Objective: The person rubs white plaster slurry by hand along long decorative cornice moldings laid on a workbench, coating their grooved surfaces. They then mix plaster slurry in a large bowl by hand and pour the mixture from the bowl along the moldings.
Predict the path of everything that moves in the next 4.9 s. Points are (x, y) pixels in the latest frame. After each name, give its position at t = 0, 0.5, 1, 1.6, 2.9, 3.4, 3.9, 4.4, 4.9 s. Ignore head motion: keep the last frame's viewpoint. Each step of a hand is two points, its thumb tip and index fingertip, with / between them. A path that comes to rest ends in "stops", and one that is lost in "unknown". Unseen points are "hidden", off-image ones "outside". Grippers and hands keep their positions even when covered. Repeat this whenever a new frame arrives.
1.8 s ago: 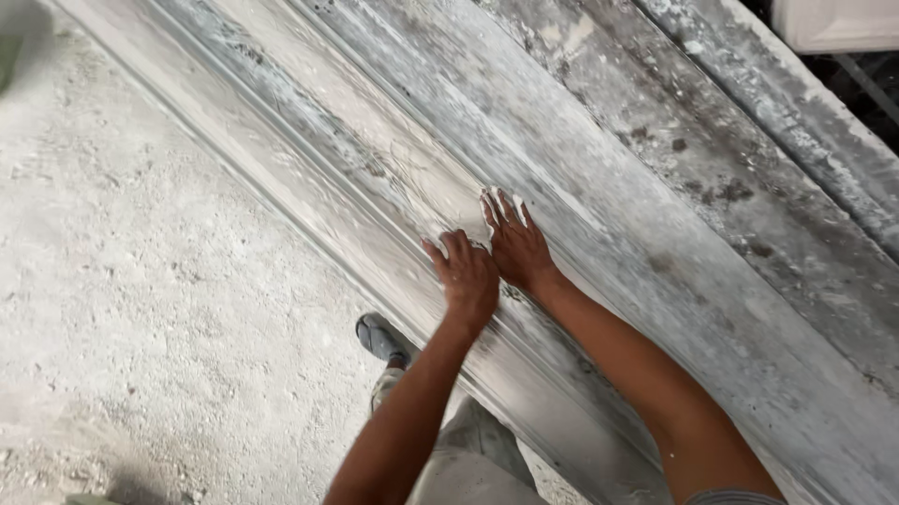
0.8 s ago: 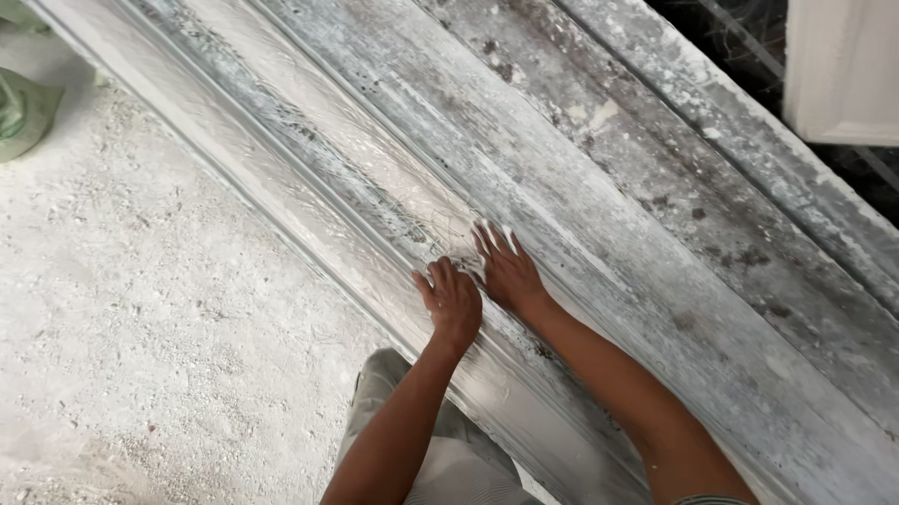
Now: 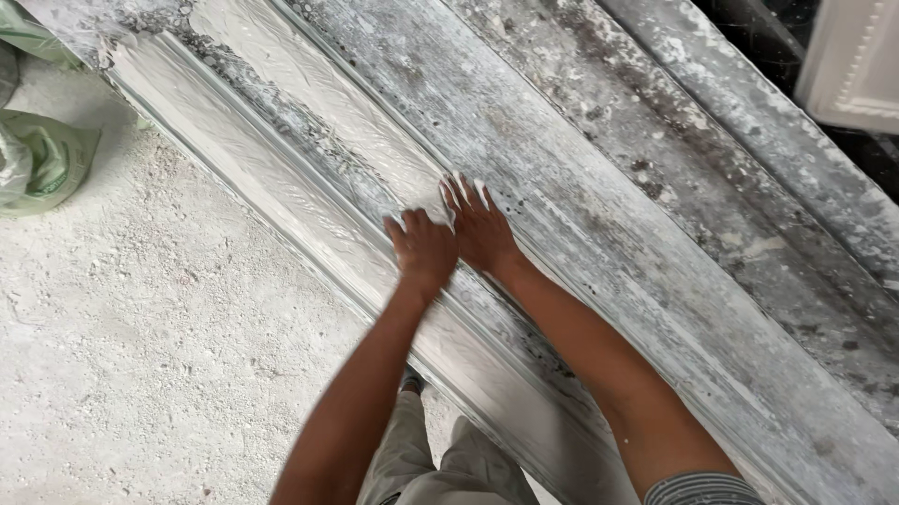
left hand: (442, 243)/(433, 239) (461, 273)/(449, 257) (402, 212)/(387, 186) (283, 96)/(277, 93) outside/(236, 3) (290, 42)/(277, 45) (467, 243)/(463, 232) (599, 392)/(596, 378) outside
right hand: (447, 225)/(442, 176) (492, 274)/(488, 224) (401, 187)/(395, 131) (301, 86)/(287, 33) (254, 67)/(277, 11) (323, 123)/(357, 84) (467, 254)/(498, 217) (632, 395)/(670, 364) outside

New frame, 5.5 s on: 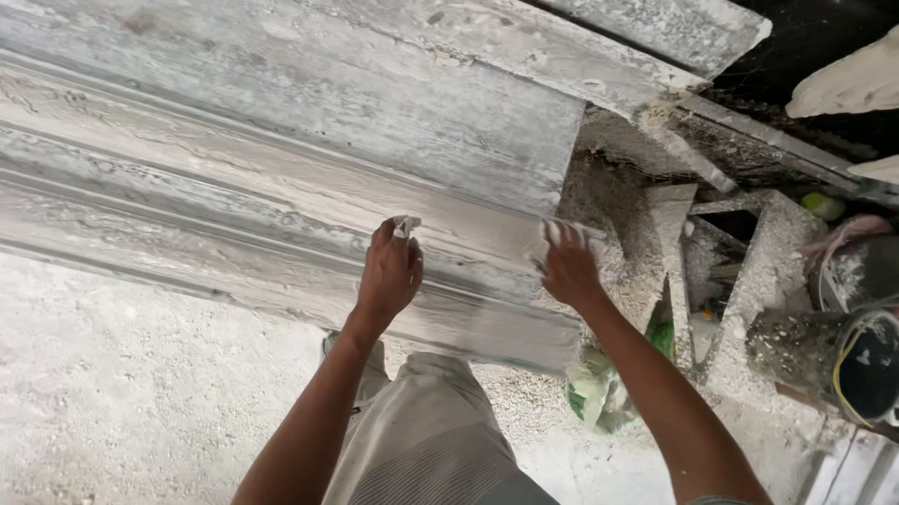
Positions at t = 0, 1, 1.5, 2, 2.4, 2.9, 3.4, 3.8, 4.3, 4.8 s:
left hand: (416, 254)/(411, 238) (203, 241)/(152, 210) outside outside outside outside outside outside outside outside
right hand: (531, 258)/(546, 220) (329, 202)/(307, 161) (64, 114)/(18, 62) outside outside outside outside outside outside outside

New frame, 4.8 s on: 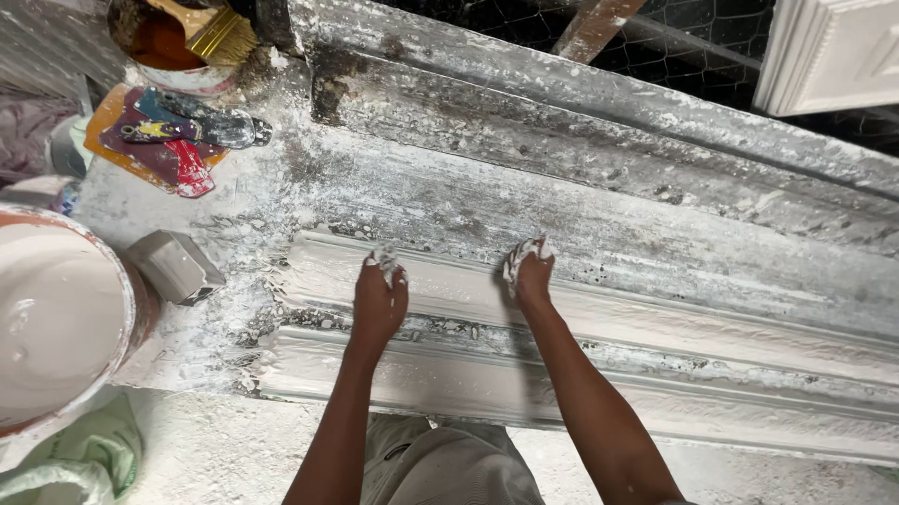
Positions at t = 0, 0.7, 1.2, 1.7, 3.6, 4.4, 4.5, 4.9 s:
left hand: (397, 272)/(392, 252) (540, 291)/(533, 274) (662, 280)/(658, 262) (686, 289)/(686, 261) (732, 312)/(735, 292) outside outside outside
right hand: (529, 239)/(532, 230) (590, 286)/(595, 269) (788, 244)/(805, 218) outside outside (813, 312)/(813, 302) (820, 306)/(822, 296) (838, 306)/(846, 292)

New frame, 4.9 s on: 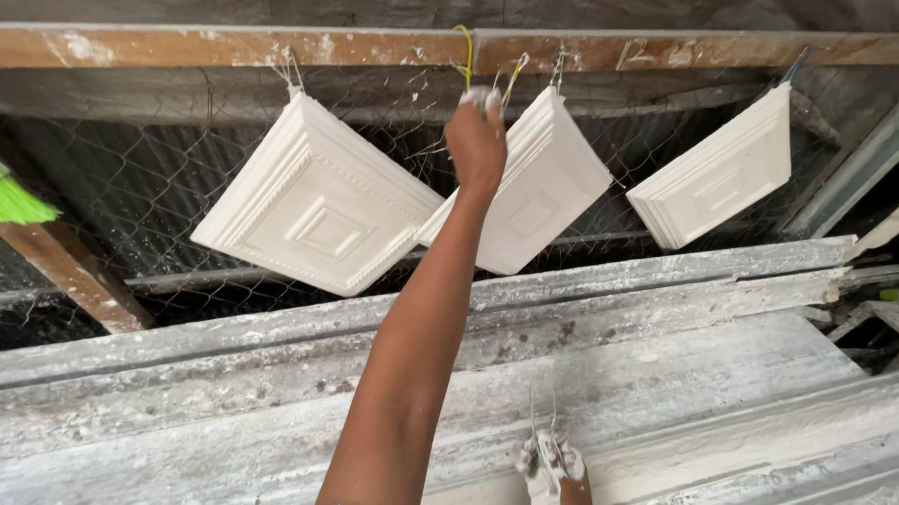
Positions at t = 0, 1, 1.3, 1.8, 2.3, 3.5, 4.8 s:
thin wire hanging loop: (542, 407) outside outside outside outside hidden hidden
thin wire hanging loop: (542, 407) outside outside outside outside outside outside
left hand: (493, 98)/(488, 104) outside outside outside outside outside outside
right hand: (549, 430)/(549, 413) outside outside outside outside outside outside

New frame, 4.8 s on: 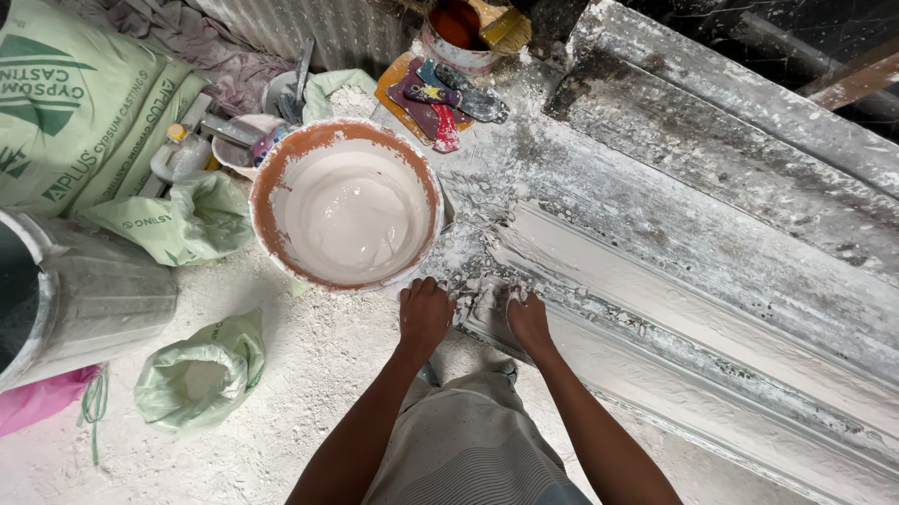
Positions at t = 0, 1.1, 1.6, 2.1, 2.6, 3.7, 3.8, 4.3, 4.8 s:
thin wire hanging loop: (464, 299) (484, 308) hidden hidden hidden hidden hidden hidden hidden
left hand: (456, 301)/(446, 298) (498, 335)/(477, 329) (499, 341)/(480, 334) (519, 350)/(507, 333) (487, 342)/(479, 332) (483, 300)/(459, 297) (480, 301)/(458, 298) (540, 350)/(523, 347) (476, 368)/(467, 368)
right hand: (511, 292)/(517, 296) (518, 315)/(515, 308) (609, 376)/(609, 360) (667, 415)/(661, 389) (503, 351)/(509, 311) (560, 340)/(581, 303) (581, 338)/(604, 304) (545, 332)/(556, 293) (468, 308)/(484, 265)

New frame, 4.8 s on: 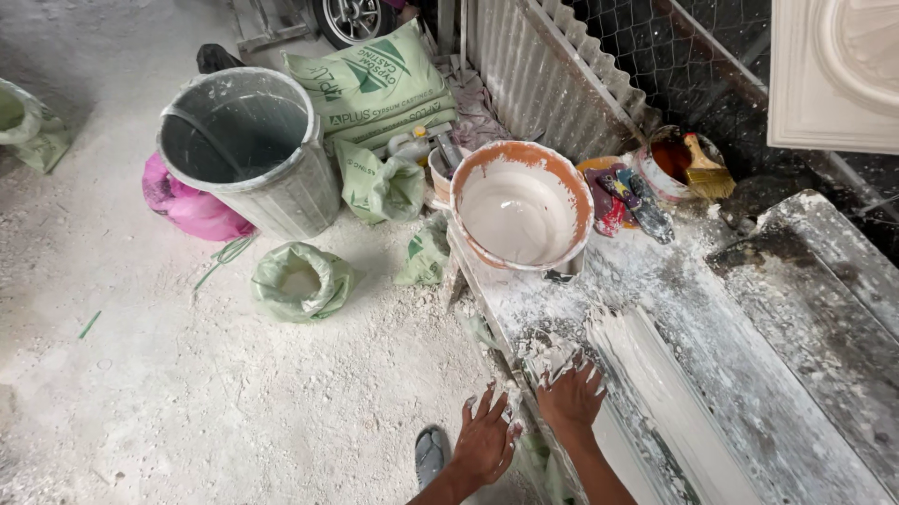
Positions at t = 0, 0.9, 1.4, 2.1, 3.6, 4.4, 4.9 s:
thin wire hanging loop: hidden hidden hidden hidden hidden (616, 332) (596, 326)
left hand: (513, 433)/(504, 429) (568, 394)/(550, 385) (617, 489)/(604, 459) outside/(471, 481) (584, 452)/(579, 426) (624, 316)/(614, 317) (603, 318)/(591, 321)
right hand: (539, 386)/(578, 362) (569, 417)/(597, 394) (601, 445)/(628, 416) (537, 361)/(551, 325) (637, 368)/(634, 347) (612, 360)/(625, 347) (587, 333)/(612, 327)

